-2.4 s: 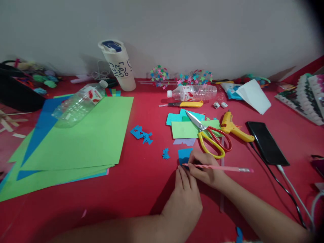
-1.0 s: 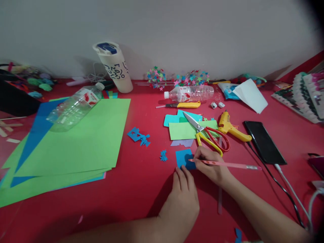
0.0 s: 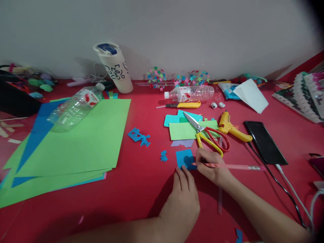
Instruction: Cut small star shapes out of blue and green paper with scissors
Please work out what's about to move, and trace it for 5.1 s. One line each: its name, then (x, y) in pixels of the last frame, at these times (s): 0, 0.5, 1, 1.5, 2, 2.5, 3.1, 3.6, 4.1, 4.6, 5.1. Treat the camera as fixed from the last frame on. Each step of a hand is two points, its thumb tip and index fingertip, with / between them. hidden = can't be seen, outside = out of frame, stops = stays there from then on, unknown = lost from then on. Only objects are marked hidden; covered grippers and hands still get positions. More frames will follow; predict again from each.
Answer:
pink pencil: (229, 166) (225, 168) (226, 169) (229, 168) (228, 171) (227, 173) (231, 165) (211, 135) (220, 147) (216, 151) (215, 151)
left hand: (192, 192)/(190, 178) (192, 192)/(190, 177) (192, 192)/(190, 177) (192, 192)/(190, 177) (191, 192)/(190, 177) (192, 192)/(190, 178) (192, 192)/(190, 178) (185, 173)/(187, 172) (184, 170)/(188, 161) stops
right hand: (201, 164)/(201, 166) (195, 163)/(197, 166) (195, 163)/(197, 166) (199, 162)/(202, 164) (198, 164)/(199, 166) (197, 167)/(199, 169) (198, 158)/(200, 161) (201, 150)/(201, 156) (198, 157)/(200, 159) (194, 161)/(197, 162) (194, 161)/(196, 163)

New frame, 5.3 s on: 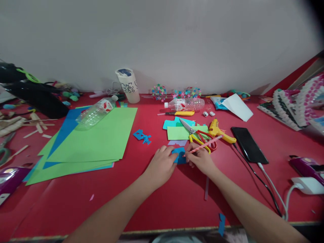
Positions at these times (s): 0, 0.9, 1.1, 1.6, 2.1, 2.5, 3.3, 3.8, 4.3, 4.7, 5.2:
pink pencil: (204, 145) (186, 166) (181, 166) (184, 166) (187, 158) (159, 130) stops
blue paper square: (179, 155) (178, 156) (178, 156) (179, 156) (181, 158) (184, 165) (182, 162) (182, 162) (179, 161) (179, 148) (170, 133)
left hand: (176, 162)/(179, 157) (174, 162)/(179, 152) (172, 163)/(179, 152) (173, 162)/(179, 151) (177, 165)/(183, 157) (181, 172)/(185, 161) (180, 169)/(186, 156) (178, 169)/(184, 152) (179, 168)/(183, 150) (176, 154)/(172, 137) (171, 136)/(171, 138)
right hand: (186, 152)/(188, 155) (184, 159)/(179, 151) (184, 156)/(179, 151) (187, 158)/(181, 151) (190, 148)/(183, 143) (170, 141)/(172, 144) (199, 152)/(197, 148) (190, 156)/(190, 149) (186, 156)/(184, 150) (185, 150)/(186, 147) (201, 144)/(198, 138)

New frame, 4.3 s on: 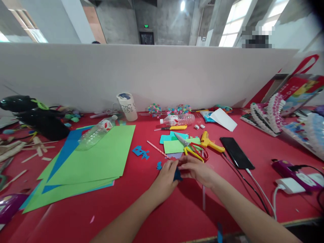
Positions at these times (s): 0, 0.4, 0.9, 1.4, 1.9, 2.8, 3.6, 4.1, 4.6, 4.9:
blue paper square: (177, 173) (176, 160) (168, 147) (166, 155) (174, 164) (162, 158) (157, 159) (156, 156) stops
scissors with yellow and red handles: (190, 147) (190, 147) (190, 147) (191, 141) (188, 149) (192, 160) (188, 173) stops
left hand: (177, 180)/(180, 162) (174, 166)/(170, 151) (168, 150)/(169, 152) (166, 156)/(166, 157) (175, 163)/(174, 165) (164, 156)/(162, 154) (160, 158)/(158, 157) stops
right hand: (183, 167)/(181, 162) (181, 161)/(182, 159) (196, 155)/(193, 150) (193, 150)/(194, 144) (180, 159)/(185, 156) (186, 167)/(193, 171) (182, 183)/(190, 183) (186, 179)/(190, 181) (183, 176)/(189, 183) (180, 178)/(192, 183)

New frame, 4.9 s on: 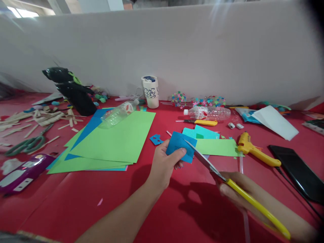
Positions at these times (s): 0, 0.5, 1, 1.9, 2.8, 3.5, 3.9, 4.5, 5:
blue paper square: (182, 147) (182, 148) (185, 148) (188, 150) (188, 169) (175, 203) stops
scissors with yellow and red handles: (225, 180) (225, 180) (225, 177) (226, 177) (223, 182) (228, 170) (226, 167) (229, 174) (222, 179)
small blue paper piece: hidden hidden hidden (191, 138) (191, 159) (182, 147) (211, 176) (212, 181) (187, 145)
left hand: (185, 149)/(181, 152) (185, 149)/(180, 152) (181, 143)/(180, 152) (189, 150)/(189, 160) (190, 153)/(191, 156) (183, 144)/(180, 146) (214, 180)/(208, 171) (213, 185)/(207, 182) (187, 149)/(184, 150)
right hand: (214, 186)/(228, 198) (212, 187)/(229, 198) (222, 185)/(227, 195) (220, 181)/(235, 193) (218, 192)/(235, 193) (222, 180)/(235, 187) (212, 174)/(223, 186) (216, 182)/(226, 186) (213, 191)/(223, 193)

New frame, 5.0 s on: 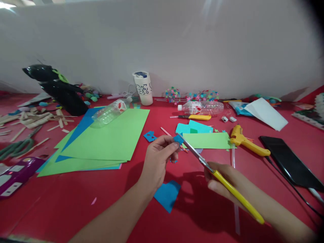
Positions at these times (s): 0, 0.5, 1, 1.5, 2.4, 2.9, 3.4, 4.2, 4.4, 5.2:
right hand: (203, 183)/(215, 185) (208, 183)/(217, 188) (207, 181)/(218, 187) (207, 179)/(218, 185) (213, 181)/(219, 188) (209, 181)/(214, 190) (205, 178)/(217, 189) (203, 178)/(220, 187) (202, 175)/(218, 185) (206, 179)/(220, 188)

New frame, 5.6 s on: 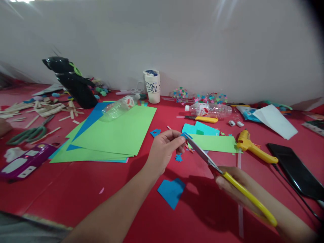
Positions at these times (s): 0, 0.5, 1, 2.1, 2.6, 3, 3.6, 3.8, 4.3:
right hand: (212, 178)/(228, 187) (212, 177)/(227, 187) (212, 178)/(227, 187) (221, 181)/(226, 191) (221, 181)/(233, 187) (220, 180)/(236, 187) (216, 177)/(222, 191) (215, 177)/(220, 192) (212, 176)/(219, 193)

